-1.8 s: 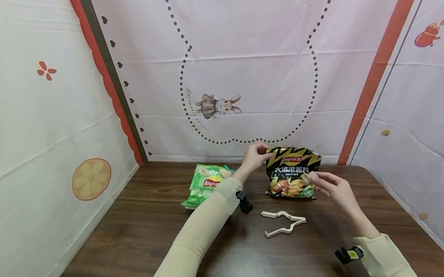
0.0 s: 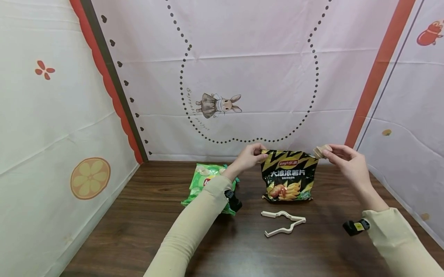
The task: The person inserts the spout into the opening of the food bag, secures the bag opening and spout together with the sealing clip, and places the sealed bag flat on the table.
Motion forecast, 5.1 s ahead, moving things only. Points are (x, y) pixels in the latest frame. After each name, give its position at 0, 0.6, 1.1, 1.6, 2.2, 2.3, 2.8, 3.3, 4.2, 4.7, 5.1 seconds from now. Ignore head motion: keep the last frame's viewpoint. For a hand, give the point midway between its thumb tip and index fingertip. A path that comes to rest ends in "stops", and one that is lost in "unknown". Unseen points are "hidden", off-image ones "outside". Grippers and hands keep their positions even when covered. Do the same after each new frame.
beige spout with cap: (320, 152) (315, 152) (313, 152) (314, 152) (312, 155) (312, 155) (312, 155) (311, 155) (307, 156) stops
right hand: (323, 150) (318, 149) (315, 149) (318, 149) (315, 152) (315, 152) (314, 151) (313, 152) (308, 153) (308, 156) (305, 156)

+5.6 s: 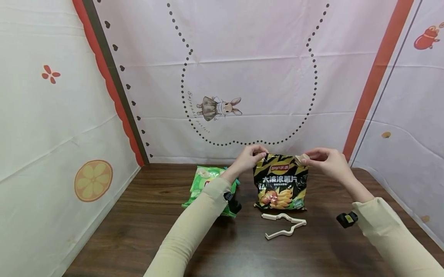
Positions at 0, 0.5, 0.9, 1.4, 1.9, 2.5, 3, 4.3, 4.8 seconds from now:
left hand: (265, 154) (265, 154) (272, 155) (281, 160) (287, 165) (291, 163) (291, 166) stops

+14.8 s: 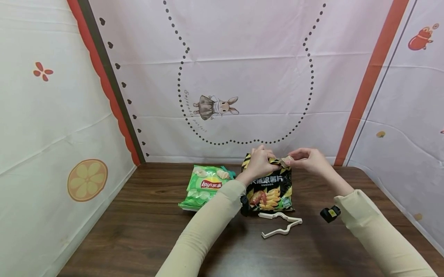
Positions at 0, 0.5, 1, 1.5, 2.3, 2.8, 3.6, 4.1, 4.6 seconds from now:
cream hinged sealing clip: (281, 222) (281, 222) (281, 222) (281, 222) (281, 223) (282, 228) (290, 216) (295, 207) (307, 195)
right hand: (285, 159) (294, 152) (299, 189) (291, 218) (286, 229) (288, 232) (298, 222) (304, 213) (317, 201)

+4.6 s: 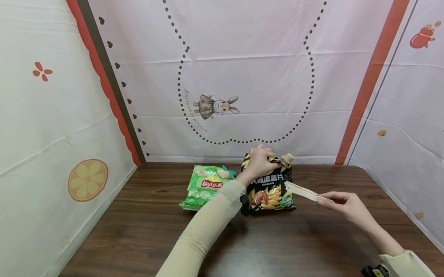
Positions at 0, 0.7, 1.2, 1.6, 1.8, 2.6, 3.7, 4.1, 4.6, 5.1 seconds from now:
cream hinged sealing clip: (308, 195) (309, 175) (297, 168) (290, 162) (288, 162) (283, 157) stops
right hand: (317, 200) (320, 185) (307, 177) (300, 172) (298, 170) (292, 167) (291, 168) (290, 167) (290, 165) (286, 162)

